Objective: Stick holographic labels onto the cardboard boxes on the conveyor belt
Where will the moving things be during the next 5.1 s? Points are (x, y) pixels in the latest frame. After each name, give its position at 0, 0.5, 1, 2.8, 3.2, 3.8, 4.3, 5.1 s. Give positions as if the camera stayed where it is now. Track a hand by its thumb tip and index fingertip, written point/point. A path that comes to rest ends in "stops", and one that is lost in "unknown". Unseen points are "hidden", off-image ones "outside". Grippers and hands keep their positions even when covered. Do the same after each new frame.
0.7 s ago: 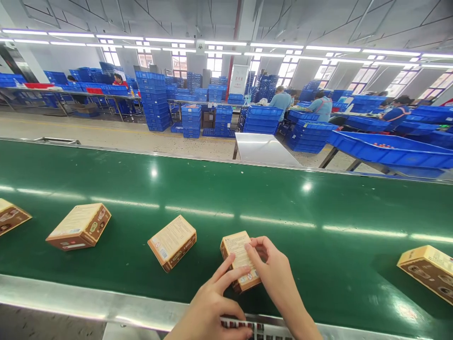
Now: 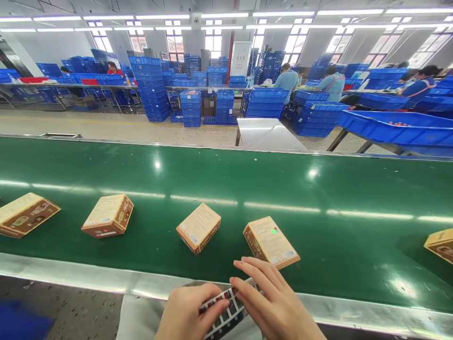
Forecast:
white sheet of holographic labels: (226, 310) (222, 311) (227, 309) hidden hidden (219, 317) (253, 312) (277, 297)
tan and brown cardboard box: (198, 228) (198, 228) (214, 240) (269, 242) stops
tan and brown cardboard box: (108, 215) (108, 215) (108, 215) (108, 215) (108, 215) (108, 215) (108, 215) (255, 228)
small holographic label: hidden (244, 213) (232, 196) (283, 236) stops
left hand: (222, 296)/(220, 306) (212, 307)/(209, 315) (208, 299)/(211, 307) unknown
right hand: (248, 287)/(232, 286) (245, 232)/(242, 218) (226, 224)/(232, 199) unknown

